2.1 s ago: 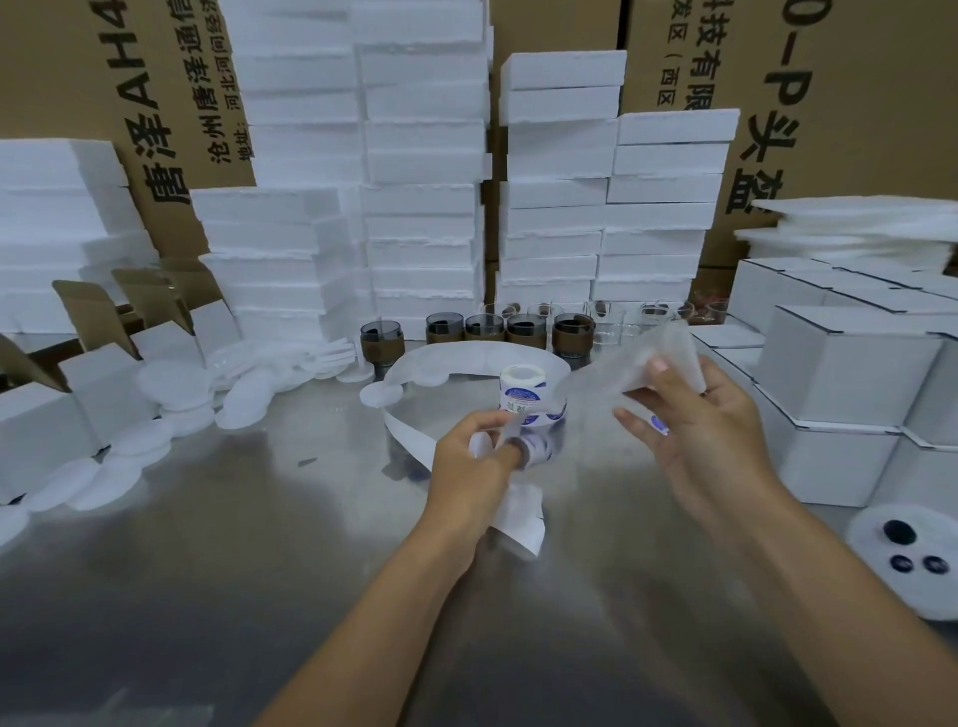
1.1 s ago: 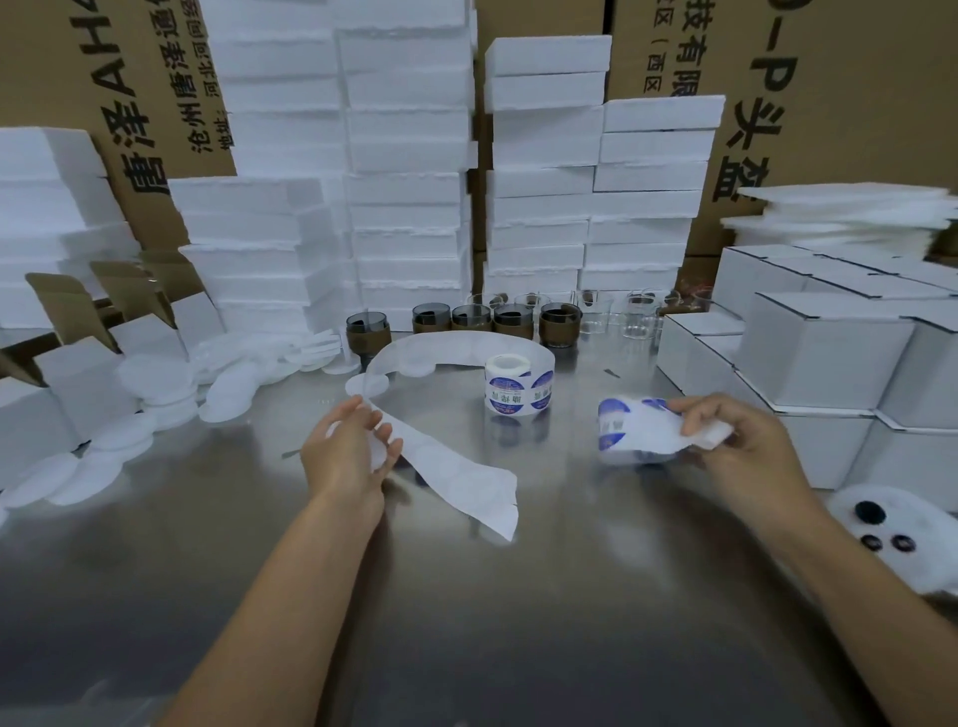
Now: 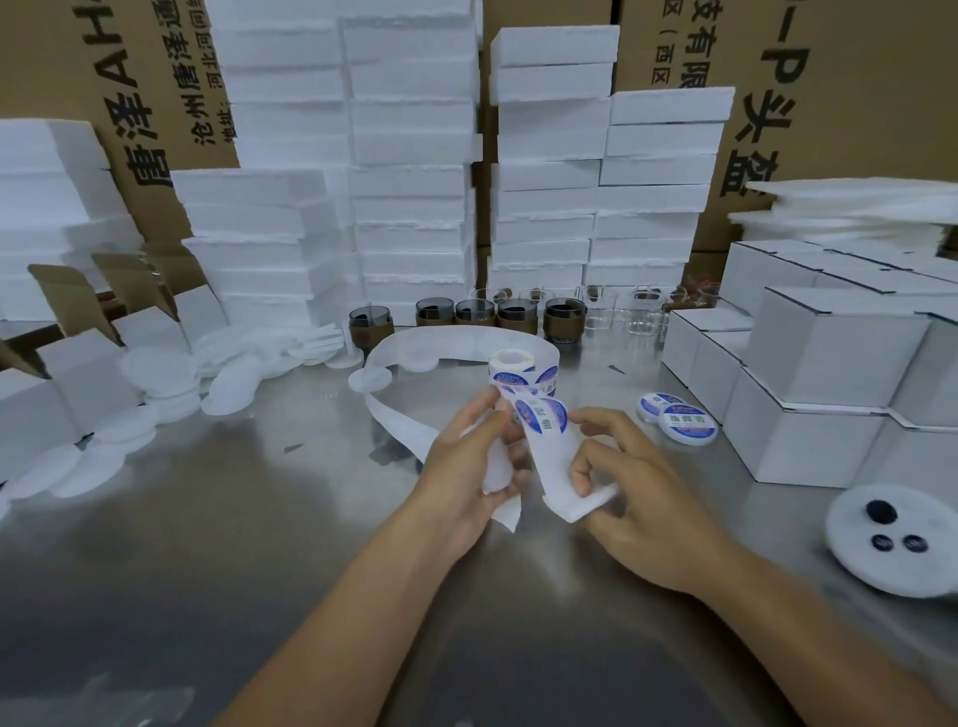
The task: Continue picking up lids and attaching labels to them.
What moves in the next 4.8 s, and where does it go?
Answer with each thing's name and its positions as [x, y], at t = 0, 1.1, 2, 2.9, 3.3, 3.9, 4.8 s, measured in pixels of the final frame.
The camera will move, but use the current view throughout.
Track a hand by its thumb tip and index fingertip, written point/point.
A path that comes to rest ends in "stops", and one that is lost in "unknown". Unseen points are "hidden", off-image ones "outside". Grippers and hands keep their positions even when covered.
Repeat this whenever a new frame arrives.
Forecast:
strip of label backing paper: [555, 454] [579, 547] [594, 560] [581, 561] stops
round white plastic lid: [498, 466] [510, 442] [499, 448] [502, 444] [535, 472] stops
round blue and white label: [542, 415] [565, 445] [563, 483] [561, 410] [578, 411] [532, 469] [535, 476]
left hand: [515, 403]/[519, 390] [555, 443]/[559, 391] [542, 454]/[537, 415] [487, 376]/[525, 396] [499, 394]/[562, 429] [483, 410]/[563, 449] [495, 411]/[561, 450]
right hand: [579, 503]/[585, 497] [562, 456]/[572, 418] [562, 489]/[561, 479] [610, 404]/[562, 412] [590, 412]/[589, 406] [532, 465]/[539, 457] [536, 470]/[550, 470]

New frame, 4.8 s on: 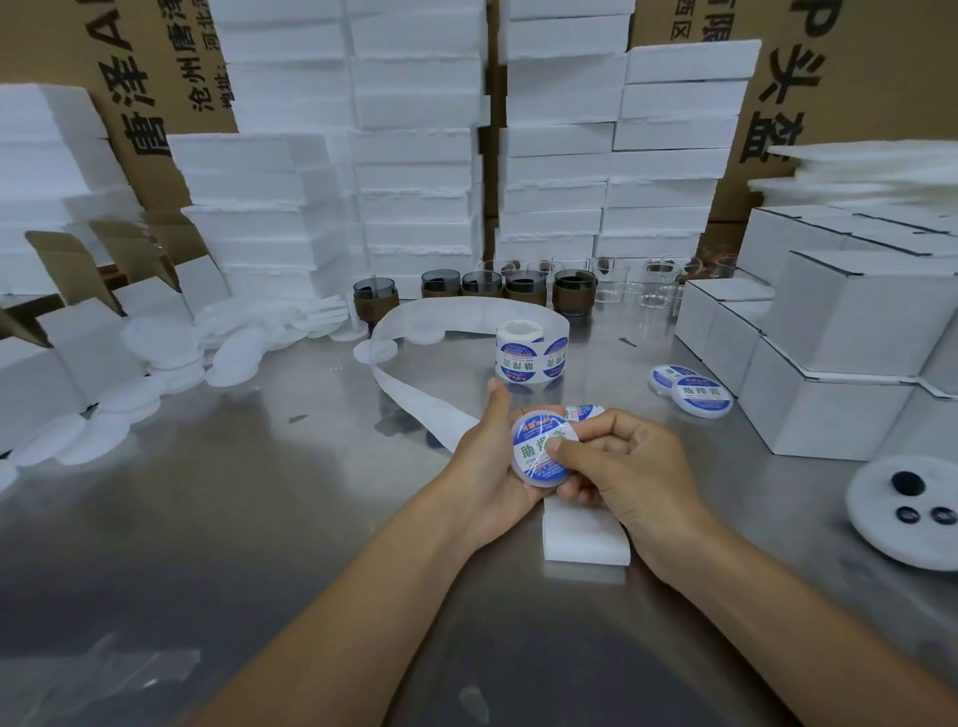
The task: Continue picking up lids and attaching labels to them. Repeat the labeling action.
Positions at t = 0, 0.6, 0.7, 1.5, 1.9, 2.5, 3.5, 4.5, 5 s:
strip of label backing paper: [584, 532] [584, 532] [584, 532] [584, 532] [584, 532] [584, 532] [584, 532] [551, 497] [525, 487]
round white plastic lid: [543, 450] [556, 451] [559, 445] [559, 444] [558, 435] [569, 423] [671, 400] [684, 417] [684, 417]
round blue and white label: [543, 447] [556, 451] [559, 445] [559, 444] [558, 435] [569, 421] [671, 400] [684, 416] [684, 416]
left hand: [503, 381]/[570, 420] [555, 389]/[587, 423] [565, 414]/[588, 425] [559, 416]/[589, 417] [555, 406]/[583, 405] [600, 448]/[606, 420] [545, 382]/[565, 401] [496, 383]/[504, 387] [264, 334]/[265, 331]
right hand: [544, 440]/[560, 440] [550, 433]/[575, 438] [557, 432]/[580, 436] [570, 409]/[592, 429] [561, 418]/[558, 443] [585, 397]/[584, 445] [661, 399]/[677, 390] [552, 418]/[546, 431] [544, 437]/[540, 440]

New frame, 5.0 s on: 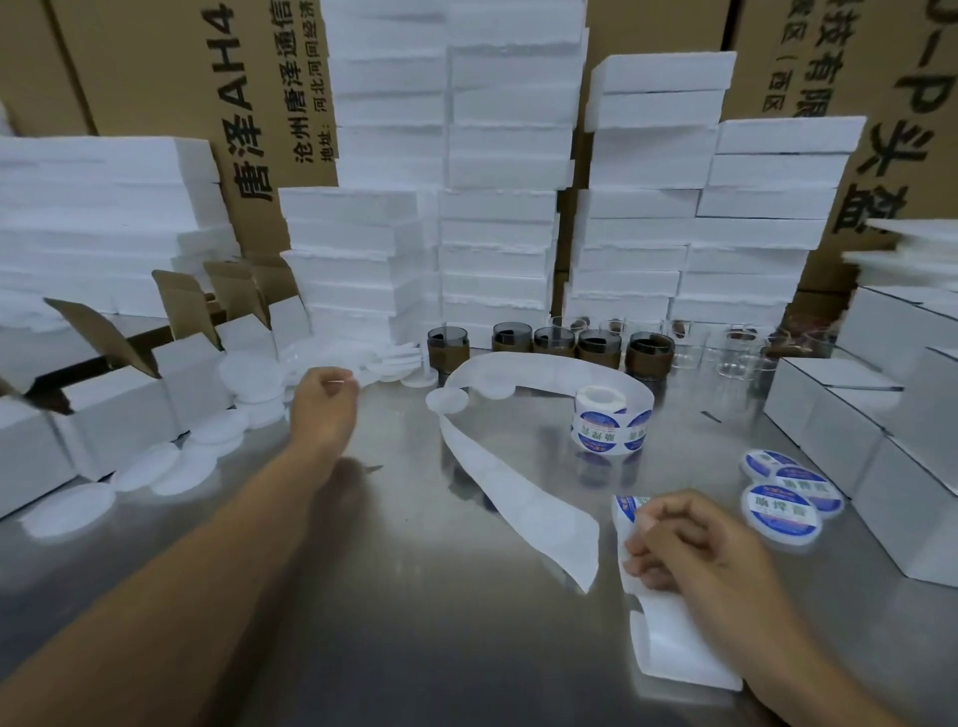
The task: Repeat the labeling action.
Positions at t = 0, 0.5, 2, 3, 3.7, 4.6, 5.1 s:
strip of label backing paper: [662, 615] [649, 588] [700, 612] [708, 585] [687, 570] [652, 524] [690, 561]
round white plastic lid: [323, 393] [322, 389] [611, 511] [622, 530] [623, 529] [582, 505] [615, 528]
round blue and white label: hidden hidden [678, 520] [688, 508] [671, 493] [736, 464] [721, 411]
left hand: [347, 380]/[347, 376] [329, 390]/[303, 378] [618, 469]/[628, 455] [664, 483]/[664, 486] [662, 480]/[664, 496] [617, 453]/[616, 470] [658, 479]/[655, 493]
right hand: [637, 526]/[634, 530] [631, 530]/[633, 531] [651, 525]/[664, 477] [659, 530]/[672, 478] [664, 520]/[677, 499] [749, 476]/[750, 488] [685, 499]/[700, 438]

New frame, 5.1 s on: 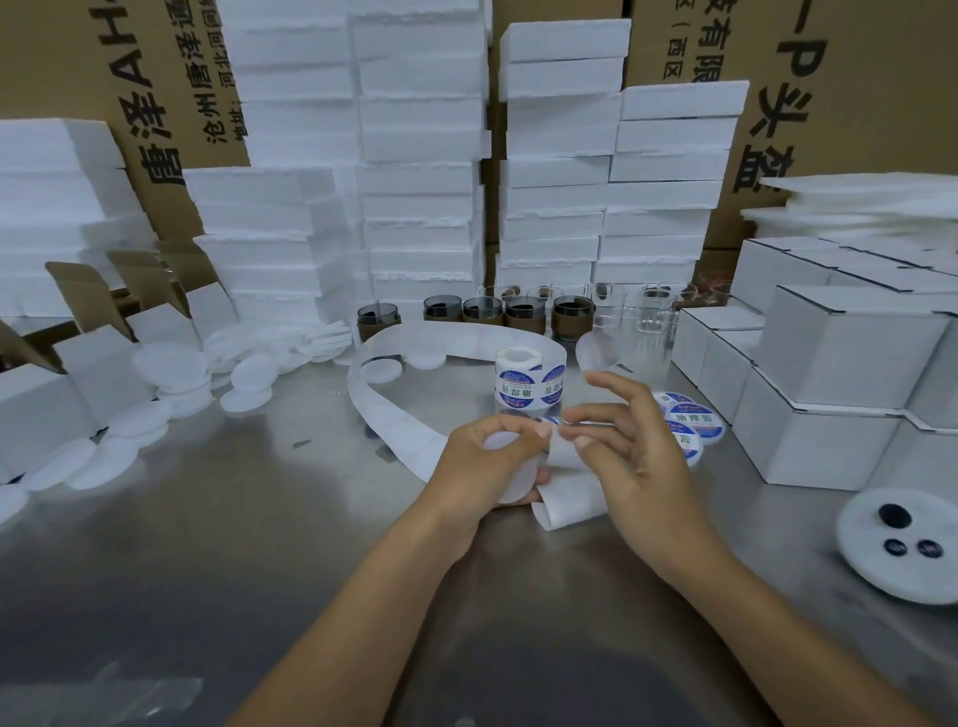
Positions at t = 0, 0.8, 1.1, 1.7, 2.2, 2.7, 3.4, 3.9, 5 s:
strip of label backing paper: [567, 483] [571, 516] stops
round white plastic lid: [510, 465] [553, 472] [553, 473] [546, 474] [548, 473] [548, 476] [556, 477] [560, 477] [561, 449]
round blue and white label: [596, 352] [601, 371] [602, 400] [547, 470] [552, 467] [548, 474] [556, 477] [560, 477] [561, 449]
left hand: [553, 421]/[551, 434] [539, 401]/[593, 426] [526, 404]/[576, 433] [508, 408]/[569, 437] [509, 414]/[566, 436] [512, 418]/[569, 441] [547, 418]/[584, 443] [560, 447]/[588, 437] [553, 450]/[572, 436]
right hand: [574, 434]/[576, 377] [588, 409]/[577, 384] [629, 377]/[604, 410] [542, 463]/[556, 471] [555, 456]/[564, 464] [553, 467]/[572, 471] [556, 466]/[574, 473] [558, 452]/[592, 457] [558, 448]/[572, 450]

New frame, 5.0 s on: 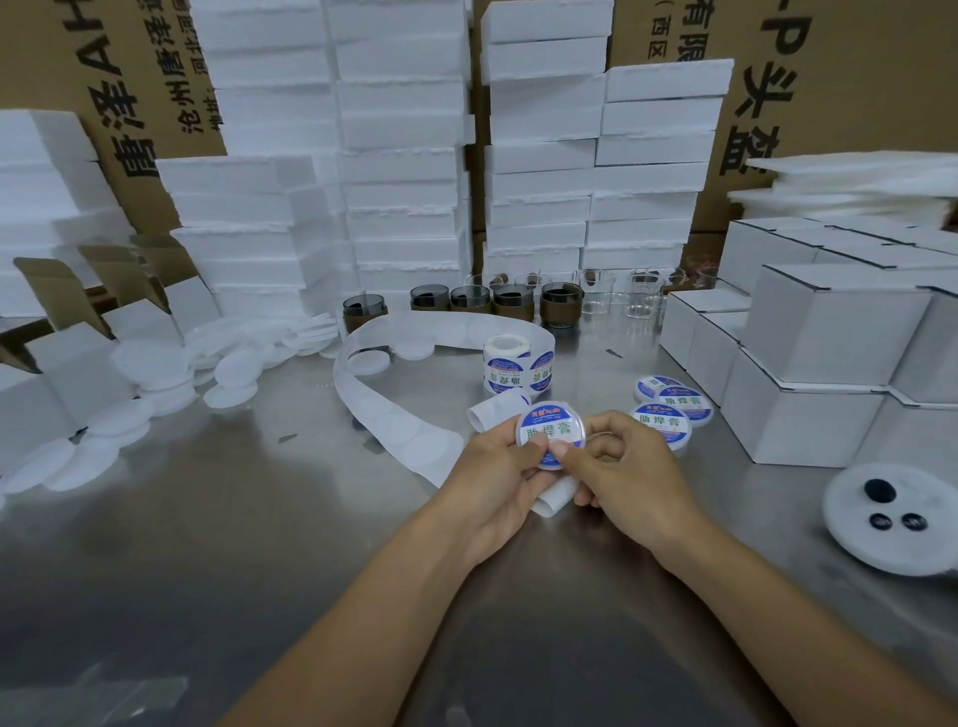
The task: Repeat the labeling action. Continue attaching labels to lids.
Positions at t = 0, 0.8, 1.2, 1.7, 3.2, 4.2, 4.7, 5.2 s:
strip of label backing paper: [552, 495] [552, 495] [552, 495] [552, 495] [493, 451] [547, 455] [547, 408] [533, 390]
round white plastic lid: [549, 435] [555, 426] [656, 401] [663, 436] [679, 452] stops
round white plastic lid: [237, 369] [237, 369] [237, 369] [237, 369] [233, 378] [457, 412] [473, 448] [491, 456]
round blue and white label: [549, 435] [555, 426] [656, 401] [663, 436] [675, 452] stops
left hand: [542, 436]/[561, 422] [550, 422]/[569, 409] [523, 403]/[551, 412] [525, 391]/[543, 390] [242, 399]/[235, 403] [448, 398]/[470, 378] [483, 386]/[521, 416] [495, 383]/[542, 408]
right hand: [546, 434]/[560, 436] [565, 416]/[569, 424] [664, 389]/[672, 387] [681, 404]/[677, 402] [533, 436]/[527, 450] [524, 453]/[554, 401] [538, 431]/[557, 390] [551, 432]/[561, 374]

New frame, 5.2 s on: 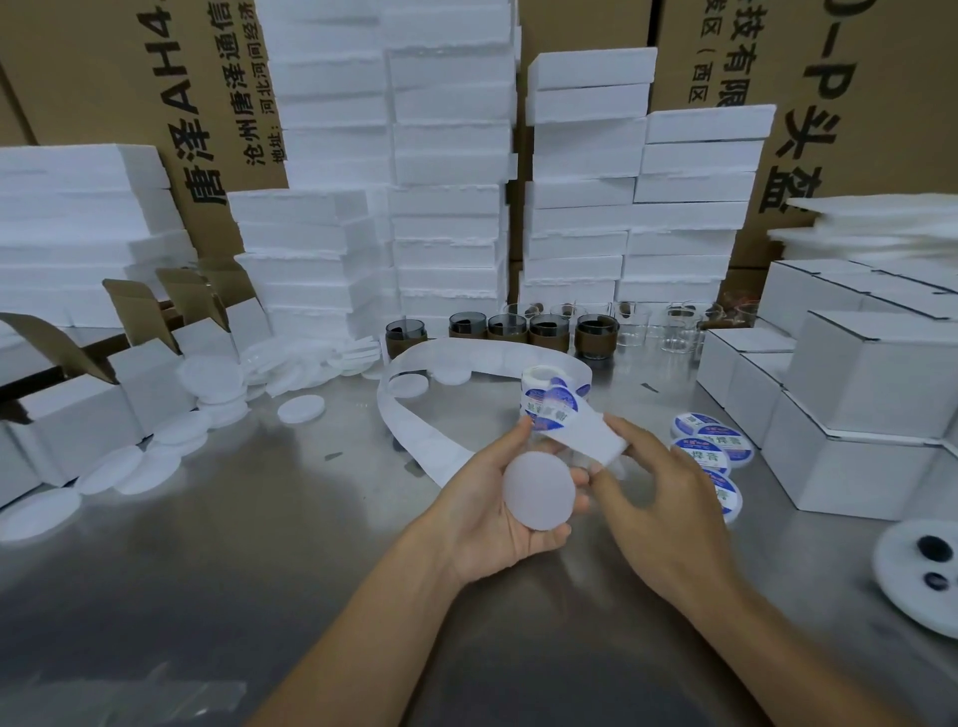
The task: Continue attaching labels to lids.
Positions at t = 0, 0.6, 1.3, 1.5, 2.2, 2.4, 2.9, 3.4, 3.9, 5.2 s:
strip of label backing paper: [579, 427] [565, 438] [584, 452] [587, 455] [586, 471] [586, 472] [571, 464] [587, 475] [579, 498] [579, 498]
round white plastic lid: [539, 490] [507, 459] [531, 456] [532, 458] [532, 473] [532, 473] [511, 461] [532, 473] [508, 469] [560, 482]
round blue and white label: [552, 408] [546, 420] [584, 446] [586, 450] [584, 468] [584, 470] [608, 449] [645, 360] [619, 396] [566, 478]
left hand: [539, 416]/[583, 443] [527, 413]/[524, 395] [572, 450]/[561, 391] [577, 456]/[565, 397] [574, 456]/[562, 436] [575, 454]/[561, 435] [550, 441]/[527, 427] [578, 465]/[552, 442] [546, 422]/[532, 424] [523, 419]/[600, 449]
right hand: [591, 467]/[602, 410] [597, 500]/[602, 453] [599, 458]/[599, 430] [593, 468]/[598, 438] [591, 471]/[606, 462] [592, 475]/[608, 465] [598, 498]/[597, 490] [613, 457]/[624, 386] [607, 467]/[596, 415] [568, 474]/[583, 476]

